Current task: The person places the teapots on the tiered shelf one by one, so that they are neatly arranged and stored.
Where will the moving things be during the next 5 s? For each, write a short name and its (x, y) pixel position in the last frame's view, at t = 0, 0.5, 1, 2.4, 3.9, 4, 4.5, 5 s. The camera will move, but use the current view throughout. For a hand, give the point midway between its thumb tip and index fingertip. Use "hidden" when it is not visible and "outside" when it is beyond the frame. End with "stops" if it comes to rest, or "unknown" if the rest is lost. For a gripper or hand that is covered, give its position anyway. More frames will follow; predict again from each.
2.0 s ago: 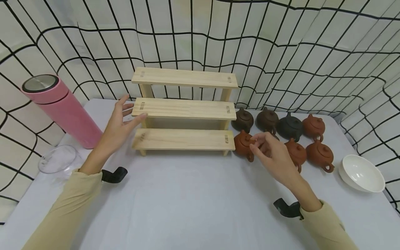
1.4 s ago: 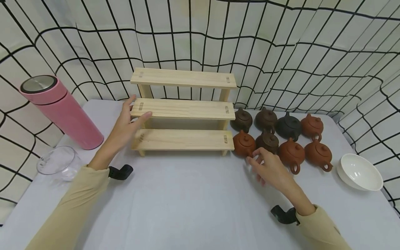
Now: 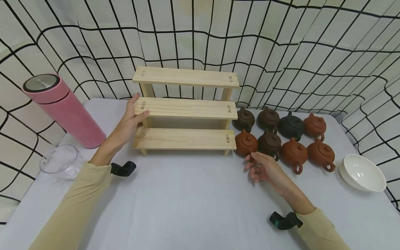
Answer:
reddish-brown clay teapot: (246, 143) (246, 143) (251, 139) (199, 72) (160, 64) (159, 64) stops
right hand: (240, 157) (240, 157) (252, 153) (207, 86) (158, 73) (156, 73) (144, 73) (147, 72)

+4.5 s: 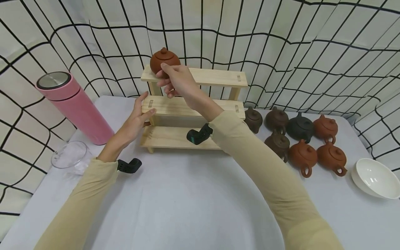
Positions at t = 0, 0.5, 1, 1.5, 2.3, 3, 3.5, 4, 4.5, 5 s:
dark brown clay teapot: (278, 144) (278, 144) (278, 144) (278, 144) (278, 144) (278, 144) (278, 146) (276, 147) (278, 147) (274, 131)
right hand: (152, 72) (156, 70) (176, 74) (206, 115) (276, 146) (273, 159) (265, 157) (263, 156) (267, 157) (266, 144)

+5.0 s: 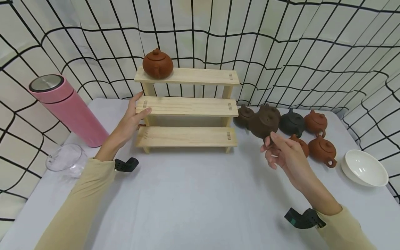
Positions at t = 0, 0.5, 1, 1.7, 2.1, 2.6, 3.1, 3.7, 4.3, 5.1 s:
dark brown clay teapot: (263, 124) (228, 89) (199, 67) (191, 65) stops
right hand: (258, 140) (225, 105) (196, 79) (186, 73) (183, 74) (179, 75) (192, 78) (239, 107) (293, 139) (296, 161)

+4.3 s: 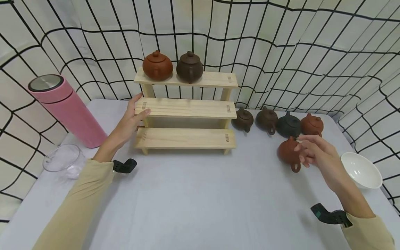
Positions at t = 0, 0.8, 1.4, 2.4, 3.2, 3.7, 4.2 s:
reddish-brown clay teapot: (289, 152) (289, 152) (292, 152) (290, 152) (259, 95) (229, 70) (221, 69)
right hand: (290, 141) (293, 162) (285, 167) (287, 168) (255, 115) (224, 86) (215, 82)

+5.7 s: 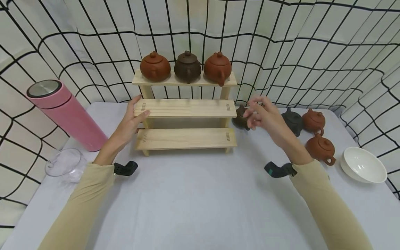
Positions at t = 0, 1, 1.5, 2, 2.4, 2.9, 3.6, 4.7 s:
reddish-brown clay teapot: (320, 149) (320, 149) (320, 149) (322, 147) (321, 147) (320, 146) (317, 144) (260, 120)
right hand: (241, 104) (313, 154) (311, 155) (310, 155) (312, 159) (304, 153) (301, 146) (258, 139)

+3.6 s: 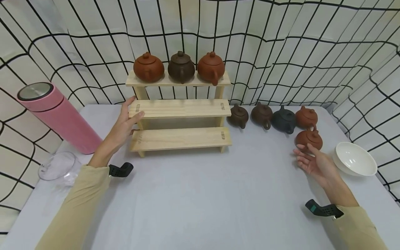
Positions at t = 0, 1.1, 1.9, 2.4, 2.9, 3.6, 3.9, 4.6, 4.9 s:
reddish-brown clay teapot: (309, 140) (253, 119) (160, 105) (158, 103) (154, 103) stops
right hand: (294, 143) (251, 137) (158, 119) (149, 116) (140, 116) (200, 114) (233, 116) (241, 126) (234, 125)

